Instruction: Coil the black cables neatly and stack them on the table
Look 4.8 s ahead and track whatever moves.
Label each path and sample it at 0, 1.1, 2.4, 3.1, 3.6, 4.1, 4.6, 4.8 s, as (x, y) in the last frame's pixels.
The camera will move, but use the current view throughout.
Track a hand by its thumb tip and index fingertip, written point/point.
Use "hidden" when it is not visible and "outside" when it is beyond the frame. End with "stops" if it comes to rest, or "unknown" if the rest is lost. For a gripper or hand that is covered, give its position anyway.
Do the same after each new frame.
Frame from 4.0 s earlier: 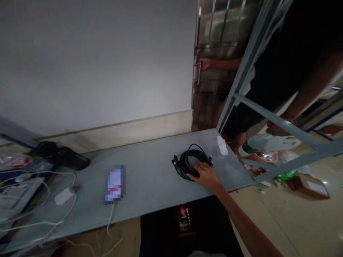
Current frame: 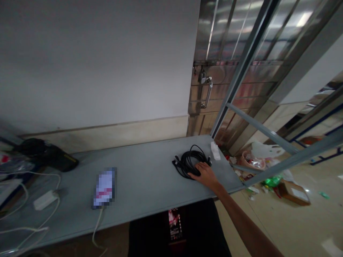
black cable: (193, 161) (196, 152) (176, 200) (176, 207) (176, 204) (175, 198) (172, 194) (170, 194)
right hand: (189, 173)/(193, 169) (195, 153)/(197, 159) (182, 218)/(173, 210) (261, 184)/(257, 195) (265, 188)/(253, 184) (197, 219)/(191, 226) (184, 219)/(177, 222) (181, 221)/(176, 223)

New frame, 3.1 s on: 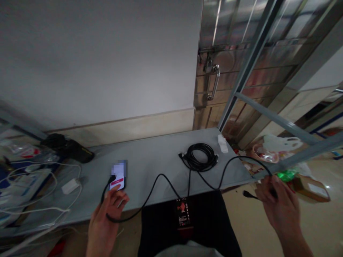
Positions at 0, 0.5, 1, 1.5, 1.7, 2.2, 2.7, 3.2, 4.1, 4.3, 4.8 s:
black cable: (182, 196) (183, 193) (182, 187) (179, 184) (177, 184) (175, 185) (175, 190) (154, 171) (152, 165) stops
black cable: (200, 157) (200, 157) (200, 157) (200, 157) (200, 157) (200, 157) (200, 157) (200, 157) (200, 157) (200, 157) (210, 148)
left hand: (112, 192)/(119, 188) (121, 192)/(131, 188) (162, 185)/(175, 186) (169, 180)/(180, 178) (167, 179)/(178, 181) (151, 186)/(159, 209) (171, 197)/(167, 206) (151, 173)/(149, 182) (150, 178)/(147, 174) (158, 179)/(158, 173) (158, 179)/(159, 174)
right hand: (271, 176)/(266, 187) (275, 180)/(262, 175) (202, 206)/(197, 213) (190, 206)/(183, 208) (187, 208)/(182, 210) (195, 202)/(191, 188) (183, 189)/(185, 198) (187, 173)/(186, 172) (200, 167)/(198, 162) (200, 166)/(201, 164) (210, 152)/(212, 151)

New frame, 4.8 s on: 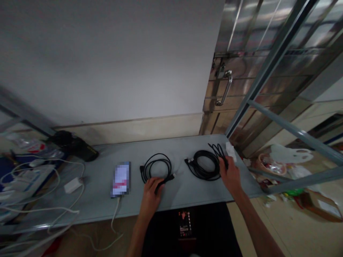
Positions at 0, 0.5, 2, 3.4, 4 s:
black cable: (219, 156) (262, 174) (198, 203) (189, 200) (182, 194)
left hand: (162, 185)/(164, 180) (164, 186)/(163, 180) (110, 198)/(113, 193) (182, 183)/(194, 189) (173, 188)/(183, 188)
right hand: (220, 160)/(222, 160) (284, 184)/(281, 197) (277, 193)/(265, 193) (183, 242)/(186, 223) (187, 213)/(186, 209)

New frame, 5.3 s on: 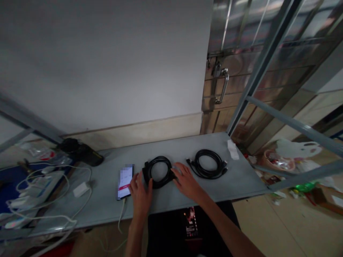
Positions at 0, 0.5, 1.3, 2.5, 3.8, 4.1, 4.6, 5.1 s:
black cable: (208, 164) (208, 164) (208, 164) (228, 177) (207, 200) (203, 204) (194, 205) (196, 197)
left hand: (151, 179)/(145, 172) (159, 186)/(160, 180) (160, 183)/(159, 178) (174, 198)/(174, 193) (114, 208)/(114, 201) (112, 206)/(113, 201) (113, 210)/(112, 205) (117, 204)/(118, 200)
right hand: (176, 178)/(171, 169) (210, 178)/(209, 168) (210, 178)/(209, 174) (237, 187)/(236, 184) (273, 188)/(270, 195) (257, 192)/(261, 189) (254, 191)/(250, 189) unknown

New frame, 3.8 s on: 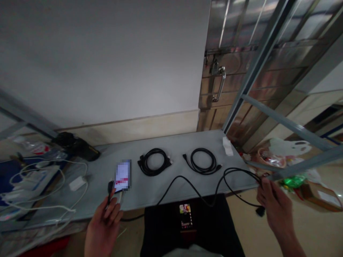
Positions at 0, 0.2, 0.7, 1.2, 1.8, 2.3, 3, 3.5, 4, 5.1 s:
black cable: (201, 193) (197, 197) (189, 197) (190, 191) (172, 194) (174, 197) (178, 198) (177, 203) (180, 201) (154, 161)
left hand: (110, 200)/(111, 194) (109, 199)/(110, 194) (109, 202)/(108, 198) (113, 196)/(115, 193) (150, 193)/(159, 189) (162, 199)/(172, 197) (168, 211)/(162, 208) (166, 204)/(167, 199) (171, 204)/(170, 197) (144, 161)/(136, 156)
right hand: (262, 181)/(259, 187) (248, 184)/(252, 183) (245, 184)/(242, 183) unknown

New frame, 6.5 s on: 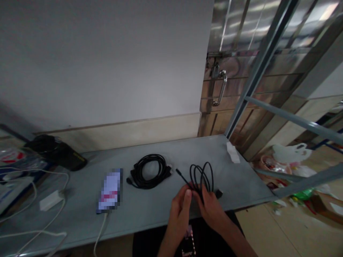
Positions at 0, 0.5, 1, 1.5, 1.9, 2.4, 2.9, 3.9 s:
black cable: (201, 180) (190, 191) (192, 192) (196, 194) (187, 202) (154, 170) (163, 165) (184, 161)
left hand: (188, 190)/(192, 187) (155, 204)/(158, 200) unknown
right hand: (195, 195)/(194, 181) (246, 194)/(233, 197) (306, 194)/(305, 200) (252, 197)/(241, 188) (186, 234)/(181, 230) (168, 178)/(162, 180) (181, 149)/(176, 145) (195, 138)/(196, 145)

